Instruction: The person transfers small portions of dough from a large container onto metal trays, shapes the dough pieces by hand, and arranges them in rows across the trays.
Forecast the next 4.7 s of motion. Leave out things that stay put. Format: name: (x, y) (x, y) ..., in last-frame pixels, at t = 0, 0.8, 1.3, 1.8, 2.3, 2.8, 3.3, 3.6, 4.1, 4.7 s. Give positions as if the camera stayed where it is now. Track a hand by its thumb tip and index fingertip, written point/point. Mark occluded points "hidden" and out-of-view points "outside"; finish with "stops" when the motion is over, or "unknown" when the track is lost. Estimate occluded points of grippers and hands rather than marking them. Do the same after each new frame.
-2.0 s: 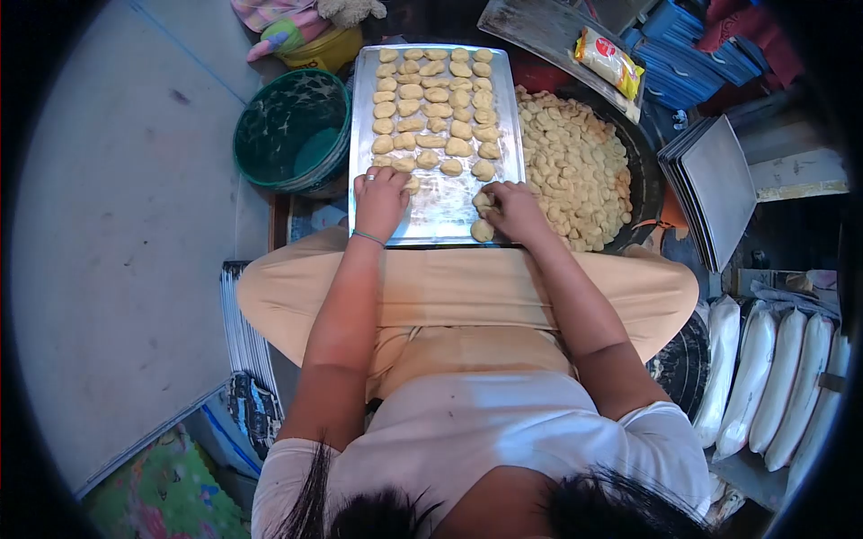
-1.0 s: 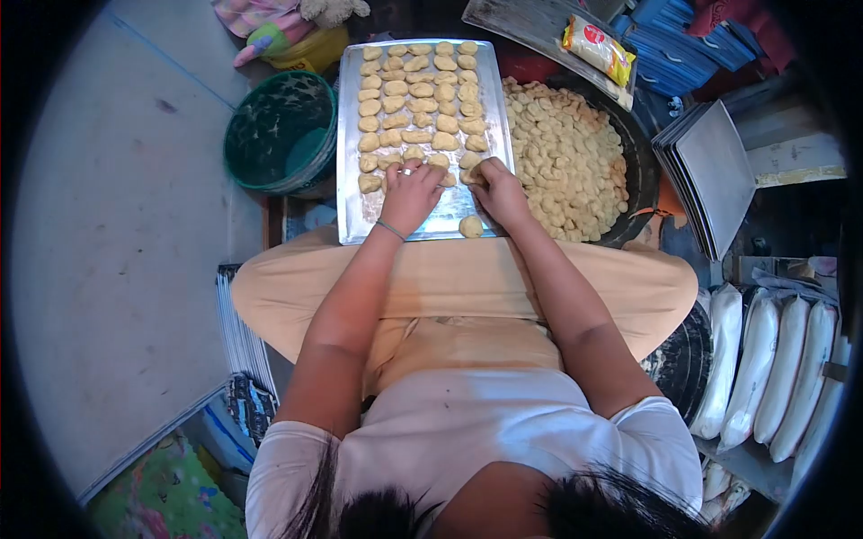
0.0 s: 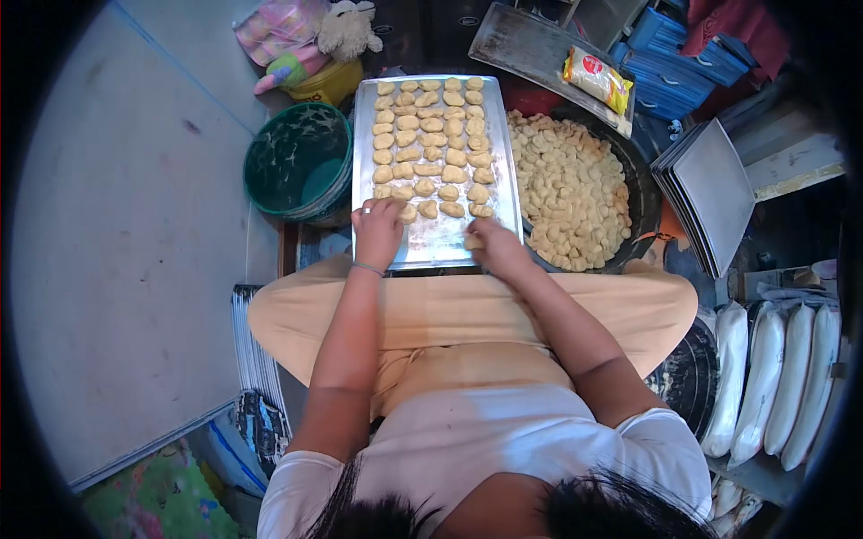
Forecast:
round dough piece: (473, 241) (390, 234) stops
left hand: (399, 221)/(402, 205) (389, 238)/(381, 226) (380, 236)/(375, 223) (393, 239)/(390, 227) (426, 244)/(426, 230) (451, 243)/(456, 227) (481, 248)/(477, 232) (476, 235)/(474, 232) (460, 232)/(459, 220) (450, 228)/(448, 214)
right hand: (479, 249)/(471, 235) (534, 236)/(552, 219) (567, 224)/(568, 223) (429, 244)/(420, 236) (449, 235)/(450, 224) (481, 236)/(484, 220) (495, 230)/(497, 225) (514, 210)/(508, 213) (483, 196)/(483, 181) (470, 118)/(479, 107)

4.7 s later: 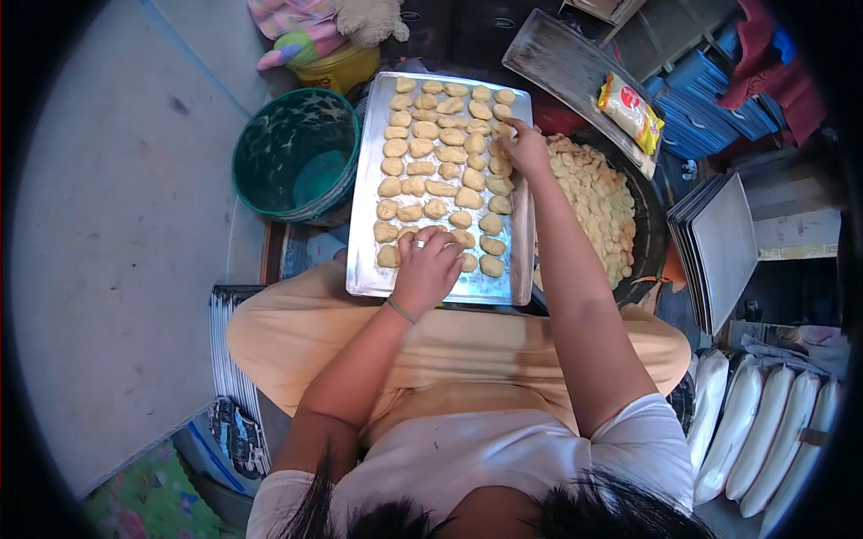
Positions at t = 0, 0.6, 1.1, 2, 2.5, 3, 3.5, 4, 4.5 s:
metal baking tray: hidden (234, 418) (262, 394) (220, 423) (367, 246) (443, 189) (441, 194) (447, 175) (447, 175)
left hand: (461, 264)/(461, 249) (282, 280)/(269, 264) (277, 390)/(247, 383) (215, 449)/(211, 436) (344, 211)/(284, 133) (361, 219)/(350, 201) (361, 217)/(353, 199) (404, 192)/(391, 163) (557, 213)/(542, 197)
right hand: (497, 136)/(508, 125) (425, 200)/(430, 170) (292, 434)/(278, 426) (296, 475)/(239, 397) (428, 267)/(394, 211) (522, 200)/(537, 191) (515, 118)/(565, 62) (562, 163)/(580, 149) (571, 253)/(571, 257)

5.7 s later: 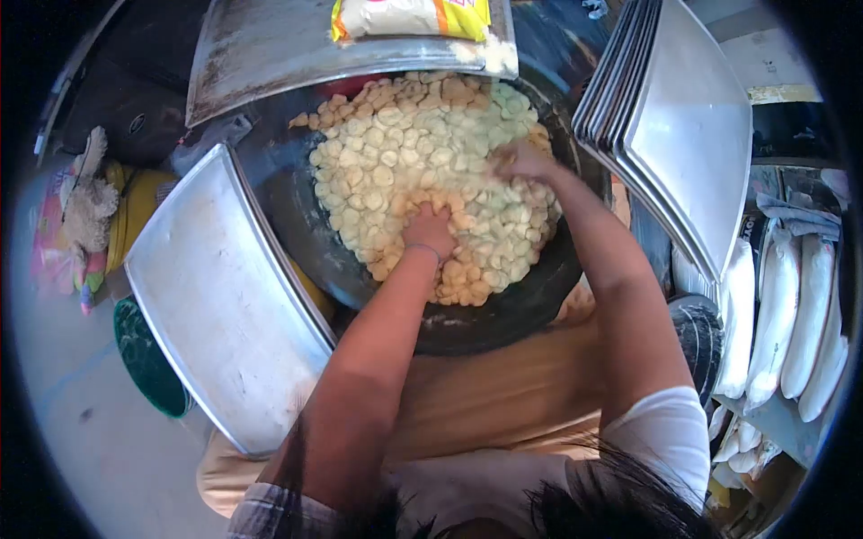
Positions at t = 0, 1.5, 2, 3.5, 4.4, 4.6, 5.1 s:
heap of dough pieces: hidden (460, 256) (444, 183) (262, 357) stops
lumpy dough piece: hidden hidden hidden (150, 294) (133, 270) stops
left hand: (458, 242)/(440, 207) (456, 284)/(440, 237) (442, 256)/(418, 202) (151, 300)/(138, 281) (171, 252)/(163, 229) (169, 267)/(164, 247) (172, 246)/(168, 228)
right hand: (484, 185)/(483, 163) (468, 287)/(475, 226) (441, 263)/(426, 185) (159, 285)/(159, 270) (179, 237)/(174, 213) (179, 234)/(174, 211) (185, 228)/(177, 205)

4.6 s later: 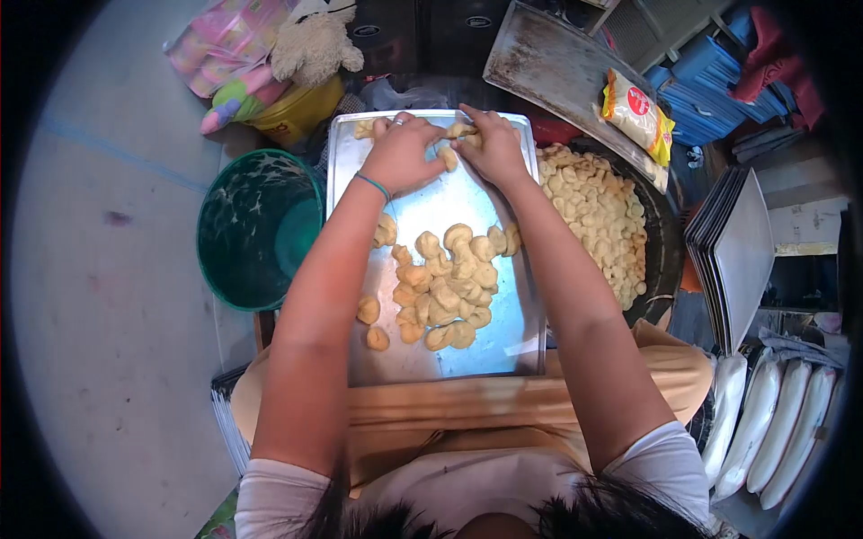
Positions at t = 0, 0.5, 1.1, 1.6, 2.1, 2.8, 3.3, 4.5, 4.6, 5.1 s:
left hand: (435, 157)/(439, 139) (437, 145)/(443, 130) (458, 146)/(466, 121) (354, 248)/(360, 217) (361, 157)/(360, 151) (411, 181)/(421, 151) (446, 199)/(457, 169) (365, 194)/(368, 177) (365, 189)/(367, 173) (384, 199)/(397, 172)
right hand: (454, 143)/(461, 124) (463, 143)/(466, 123) (492, 137)/(503, 119) (387, 236)/(373, 204) (391, 172)/(401, 145) (457, 239)/(455, 222) (506, 247)/(493, 221) (402, 186)/(400, 170) (398, 187)/(396, 169) (442, 196)/(452, 173)

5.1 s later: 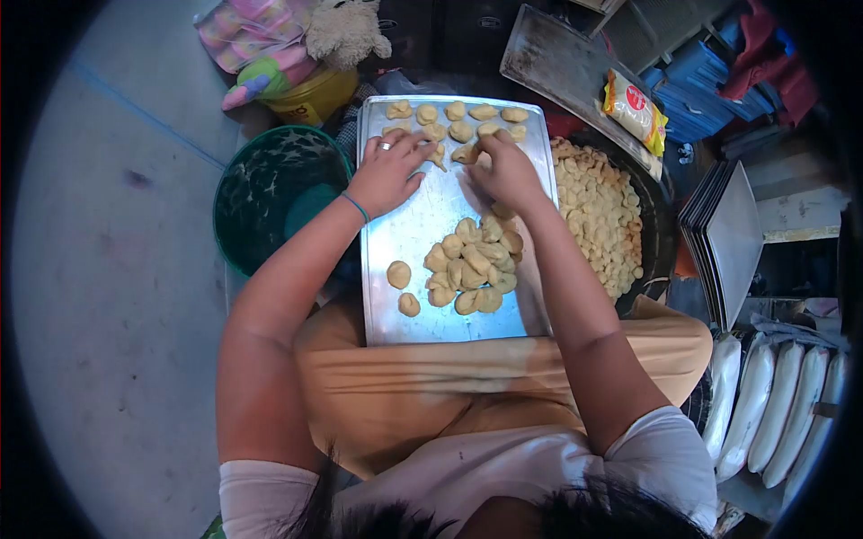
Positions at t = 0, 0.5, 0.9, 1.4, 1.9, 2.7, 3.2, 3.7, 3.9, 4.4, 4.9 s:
round dough piece: (398, 274) (398, 274) (398, 274) (400, 237) (408, 180) stops
small dough piece: (409, 305) (409, 305) (409, 305) (409, 305) (409, 305) (409, 305) (409, 305) (407, 213) (411, 205) hidden hidden
left hand: (417, 171)/(431, 147) (461, 171)/(469, 162) (453, 188)/(460, 176) (401, 243)/(400, 227) (411, 188)/(413, 166) (454, 196)/(471, 180) (410, 265)/(415, 237) (403, 229)/(399, 213) (410, 213)/(413, 190) (443, 211)/(447, 193) (462, 219)/(474, 204)
right hand: (471, 170)/(480, 150) (493, 171)/(502, 152) (517, 164)/(523, 156) (489, 189)/(500, 170) (441, 203)/(445, 186) (490, 184)/(498, 171) (516, 192)/(522, 178) (436, 211)/(434, 199) (464, 248)/(459, 228) (476, 213)/(489, 192) (500, 207)/(503, 194)

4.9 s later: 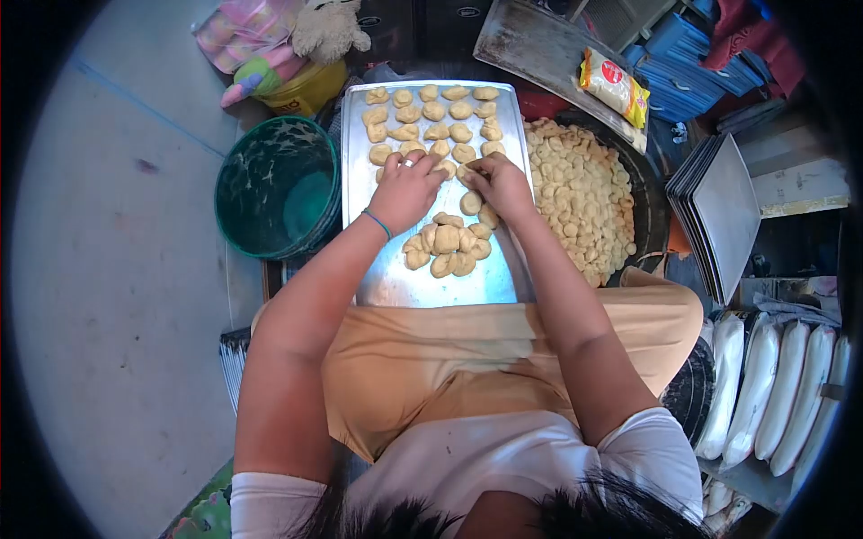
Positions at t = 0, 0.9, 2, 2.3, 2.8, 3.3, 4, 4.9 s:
left hand: (433, 187)/(444, 173) (402, 232)/(409, 220) (382, 205)/(376, 201) (377, 195)/(376, 190) (390, 199)/(390, 186) (414, 208)/(413, 189) (447, 206)/(454, 192) (382, 233)/(376, 223)
right hand: (470, 175)/(473, 164) (497, 215)/(491, 206) (393, 231)/(398, 217) (470, 193)/(465, 181) (465, 210)/(470, 195) (474, 205)/(480, 189) (479, 194)/(486, 180) (408, 230)/(412, 212)

